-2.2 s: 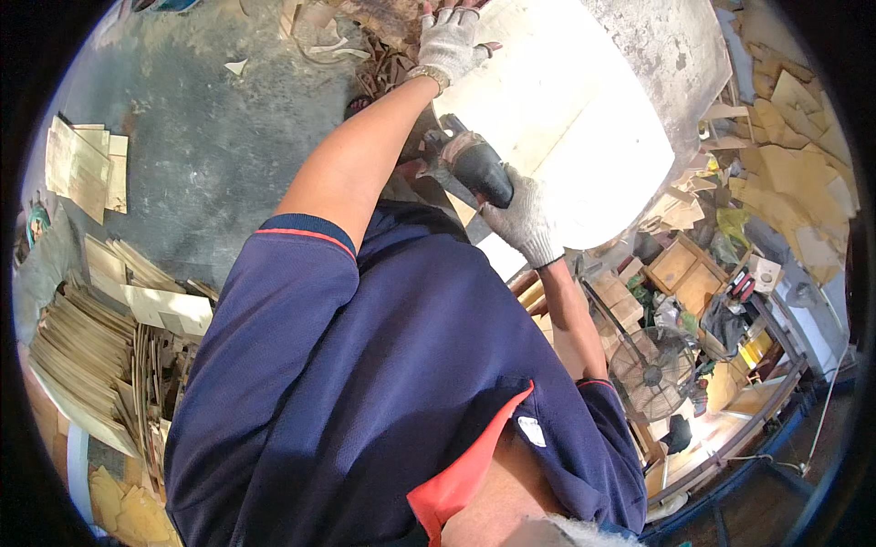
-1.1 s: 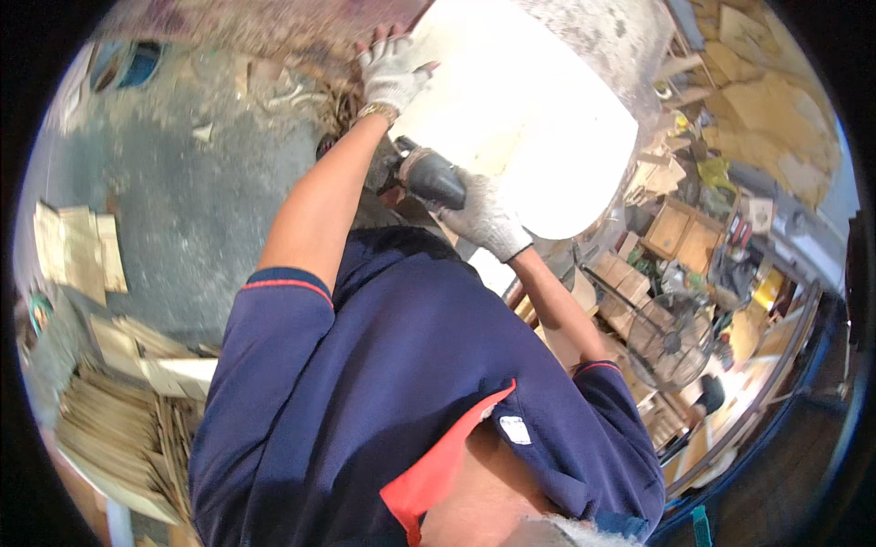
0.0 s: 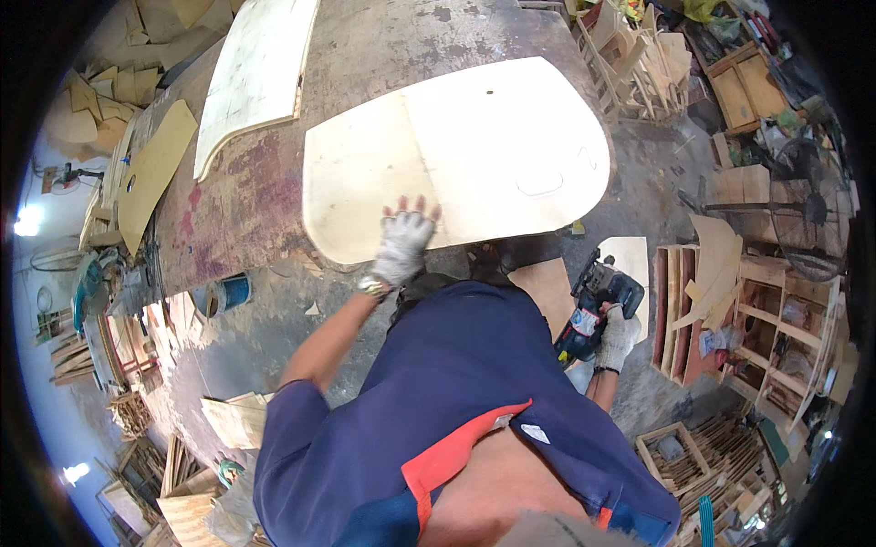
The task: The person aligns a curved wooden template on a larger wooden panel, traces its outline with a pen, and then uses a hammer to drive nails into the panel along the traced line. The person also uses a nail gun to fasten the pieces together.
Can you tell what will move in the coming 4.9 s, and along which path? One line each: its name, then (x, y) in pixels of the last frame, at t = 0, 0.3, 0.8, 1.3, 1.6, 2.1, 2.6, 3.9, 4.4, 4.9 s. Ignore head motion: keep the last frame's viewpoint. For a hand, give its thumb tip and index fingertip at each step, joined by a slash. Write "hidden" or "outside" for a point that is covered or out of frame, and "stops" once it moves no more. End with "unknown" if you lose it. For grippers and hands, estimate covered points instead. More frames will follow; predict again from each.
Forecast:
blue electric jigsaw: (600, 301) (607, 240) (539, 148) (542, 162) stops
pale rounded plywood panel: (454, 157) (412, 108) outside (294, 38) (235, 119) (249, 129) (267, 80) (261, 89) (263, 59) (292, 32)
tan rounded plywood panel: hidden (423, 129) (371, 113) (374, 121) (339, 132) (339, 138) (346, 121) (341, 128) (331, 129) (332, 115)
claw hammer: hidden hidden hidden hidden hidden hidden hidden (312, 91) (323, 79) (301, 73)
left hand: (418, 243)/(434, 206) (247, 210)/(267, 176) (242, 120)/(216, 112) (267, 78)/(255, 77) (277, 93)/(279, 85) (276, 114)/(278, 99) (276, 122)/(258, 106) (274, 126)/(246, 106) (251, 73)/(242, 47) (273, 62)/(290, 34)
right hand: (608, 302)/(605, 306) (608, 247)/(608, 251) (578, 145)/(565, 143) (448, 236)/(449, 241) (321, 272)/(332, 272) (323, 254)/(336, 256) (343, 312)/(350, 303) (276, 78)/(307, 80) (306, 70)/(319, 80) (288, 67)/(292, 67)

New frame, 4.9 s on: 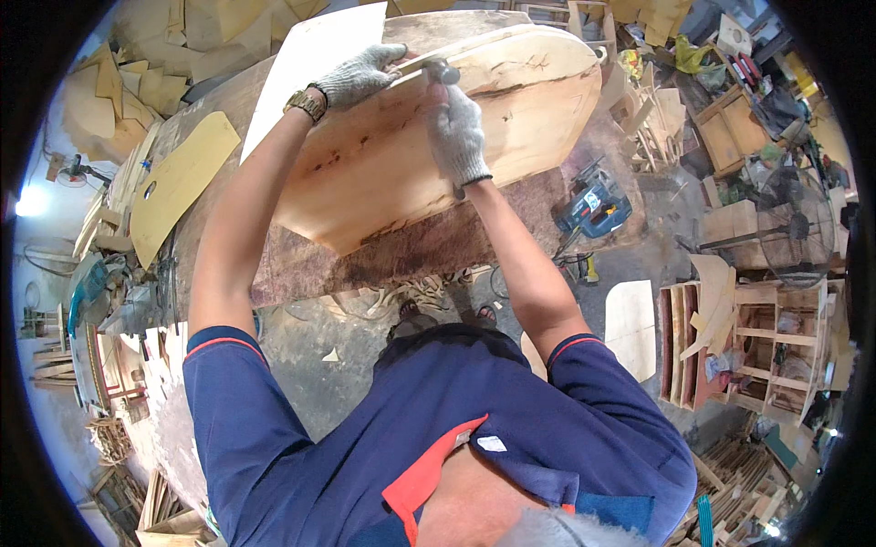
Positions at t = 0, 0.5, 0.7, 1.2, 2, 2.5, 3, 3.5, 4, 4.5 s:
pale rounded plywood panel: (424, 57) (357, 75) (386, 66) (473, 47) (438, 149) (354, 176) (195, 235) (209, 297) (225, 318) (223, 316)
tan rounded plywood panel: (418, 150) (415, 154) (416, 165) (448, 146) (463, 224) (460, 286) (432, 205) stops
claw hammer: (443, 98) (422, 120) (415, 152) (437, 114) (463, 251) (493, 372) (466, 296) (413, 260) (365, 194) (368, 201)
left hand: (405, 79)/(416, 59) (364, 70)/(368, 73) (363, 67)/(355, 66) (401, 68)/(395, 56) (409, 52)/(403, 20) (285, 114)/(274, 88) (111, 255)/(94, 223) (135, 342)/(107, 334) (183, 382)/(154, 381) (182, 381)/(154, 382)
right hand: (437, 88)/(430, 91) (422, 73)/(414, 88) (419, 81)/(410, 94) (439, 87)/(431, 99) (448, 268)/(446, 241) (473, 346)/(480, 361) (461, 256)/(466, 286) (417, 275)/(420, 278) (367, 198)/(373, 201) (373, 210)/(382, 211)

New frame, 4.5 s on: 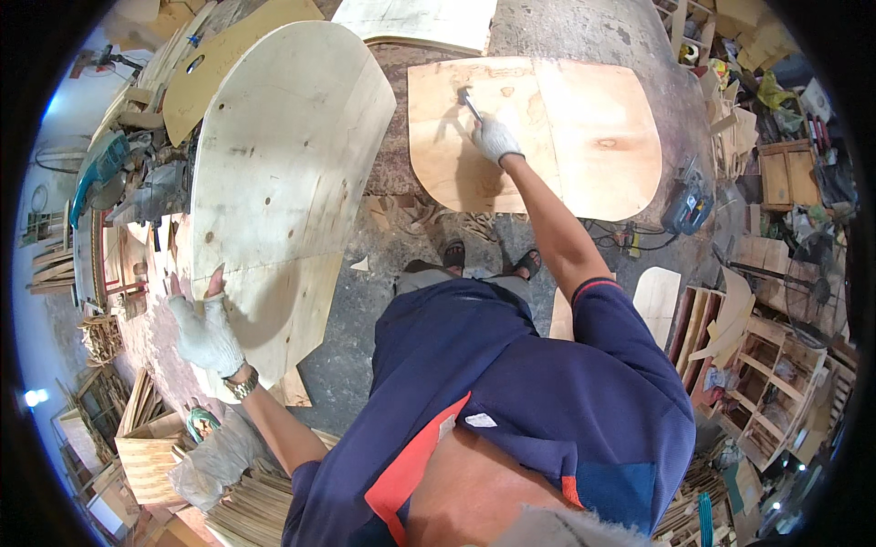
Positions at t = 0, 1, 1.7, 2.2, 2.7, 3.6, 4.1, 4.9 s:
pale rounded plywood panel: (285, 198) (338, 168) (494, 157) (490, 156) (479, 151) (495, 168) (516, 44) (538, 84)
claw hammer: (474, 109) (583, 238) (593, 205) (587, 166) (561, 161) (289, 150) stops
left hand: (212, 276)/(173, 277) (184, 235)/(136, 231) (510, 203)/(493, 141) (511, 206)/(495, 142) (534, 183)/(501, 147) (506, 251)/(496, 200) outside (482, 46)/(420, 43)
right hand: (472, 120)/(480, 124) (574, 246)/(572, 256) (594, 227)/(594, 229) (583, 191)/(587, 193) (563, 184)/(565, 186) (582, 225)/(566, 234) (553, 235)/(557, 243) (557, 292)/(553, 300)

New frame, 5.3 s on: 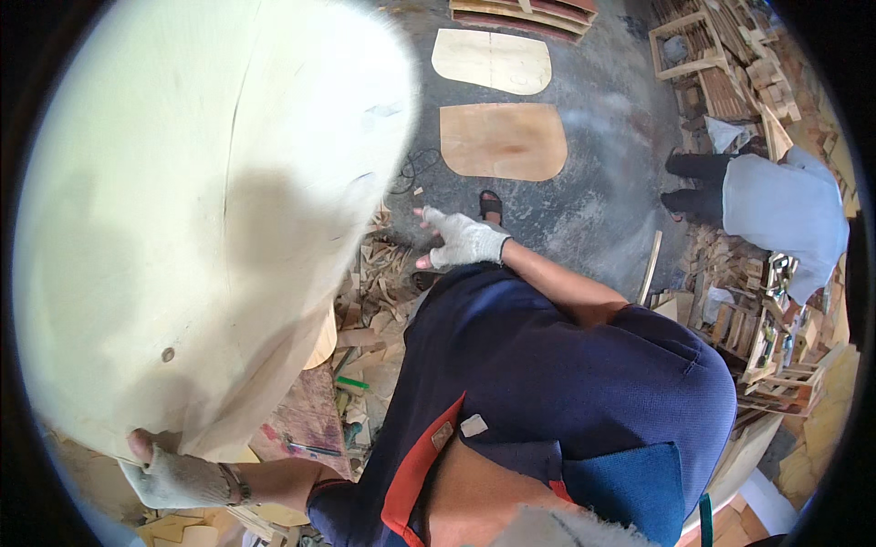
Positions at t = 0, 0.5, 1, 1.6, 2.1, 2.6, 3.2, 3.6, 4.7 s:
pale rounded plywood panel: (205, 219) (484, 135) (531, 225) (489, 61) stops
tan rounded plywood panel: (323, 339) (323, 339) (323, 339) (323, 339) (323, 339) (260, 271) (317, 289) (407, 166) (478, 138)
left hand: (121, 426)/(130, 423) (525, 6)/outside (582, 138)/(562, 115) (473, 176)/(461, 154) (375, 281)/(382, 277) (326, 300)/(336, 282) (341, 410)/(339, 397) (340, 344)/(339, 340) (421, 337)/(433, 337)
right hand: (422, 257)/(419, 225) (553, 207)/(544, 198) (581, 245)/(584, 246) (544, 95)/(538, 98) (546, 206)/(546, 216) (471, 162)/(470, 169) (376, 227)/(365, 219) (554, 179)/(546, 171) (539, 209)/(544, 208)

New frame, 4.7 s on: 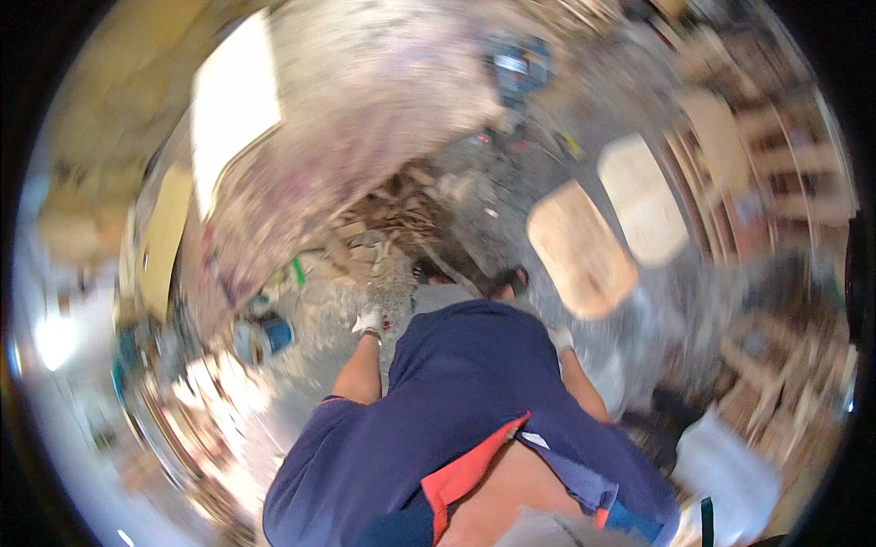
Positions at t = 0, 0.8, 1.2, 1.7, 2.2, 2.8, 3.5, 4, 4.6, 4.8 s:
large notched plywood panel stack: (235, 103) (235, 103) (235, 103) (231, 112) (241, 111) (268, 116) (304, 117) (285, 120) (291, 120) (290, 125)
left hand: (375, 300)/(382, 309) (304, 286)/(309, 288) (265, 277)/(269, 280) (214, 216)/(214, 226) (225, 195)/(228, 210) (270, 233)/(276, 244) (232, 192)/(230, 206) (259, 263)/(261, 268) (290, 241)/(301, 249) (284, 243)/(295, 249)
right hand: (545, 324)/(548, 327) (383, 134)/(388, 131) (310, 113)/(317, 114) (311, 108)/(322, 110) (314, 100)/(335, 106) (378, 107)/(390, 123) (365, 190)/(376, 206) (309, 208)/(329, 209) (375, 98)/(379, 111) (379, 107)/(378, 114)

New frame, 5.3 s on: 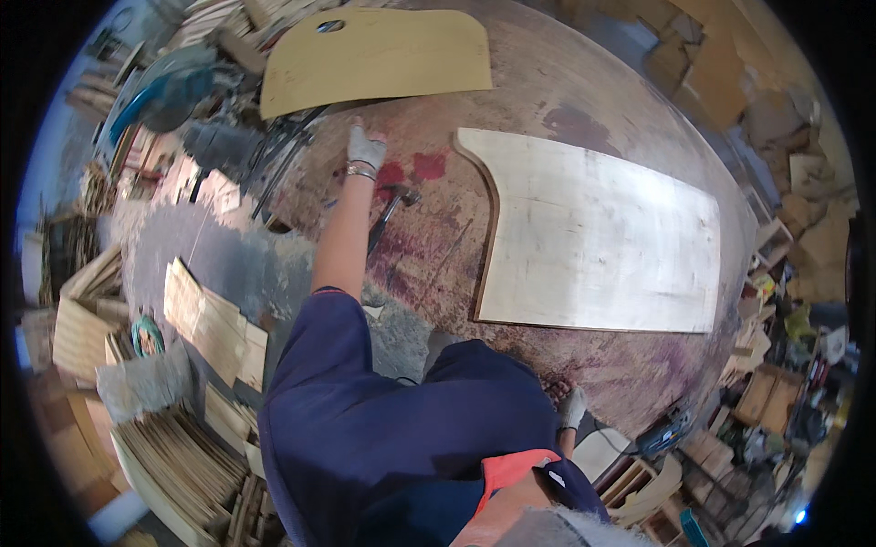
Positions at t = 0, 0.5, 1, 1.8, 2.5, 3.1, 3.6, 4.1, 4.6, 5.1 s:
large notched plywood panel stack: (595, 239) (595, 239) (595, 239) (595, 239) (595, 239) (595, 239) (595, 239) (595, 239) (709, 252) (733, 266)
yellow curved template with oval hole: (376, 57) (390, 42) (562, 192) (604, 255) (603, 254) (611, 266) (604, 258) (601, 247) (592, 247) (615, 249)
left hand: (353, 118)/(366, 127) (364, 61)/(373, 57) (516, 227)/(518, 223) (465, 278)/(462, 264) (483, 287)/(476, 279) (475, 282)/(464, 264) (459, 296)/(447, 283) (471, 316)/(456, 292) (465, 308)/(456, 297) (452, 277)/(458, 276)
right hand: (574, 380)/(567, 381) (556, 392)/(552, 393) (595, 282)/(591, 275) (624, 294)/(617, 307) (632, 303)/(623, 317) (628, 300)/(619, 311) (660, 325)/(662, 331) (684, 308)/(675, 319) (695, 313)/(685, 321) (734, 315)/(721, 321)

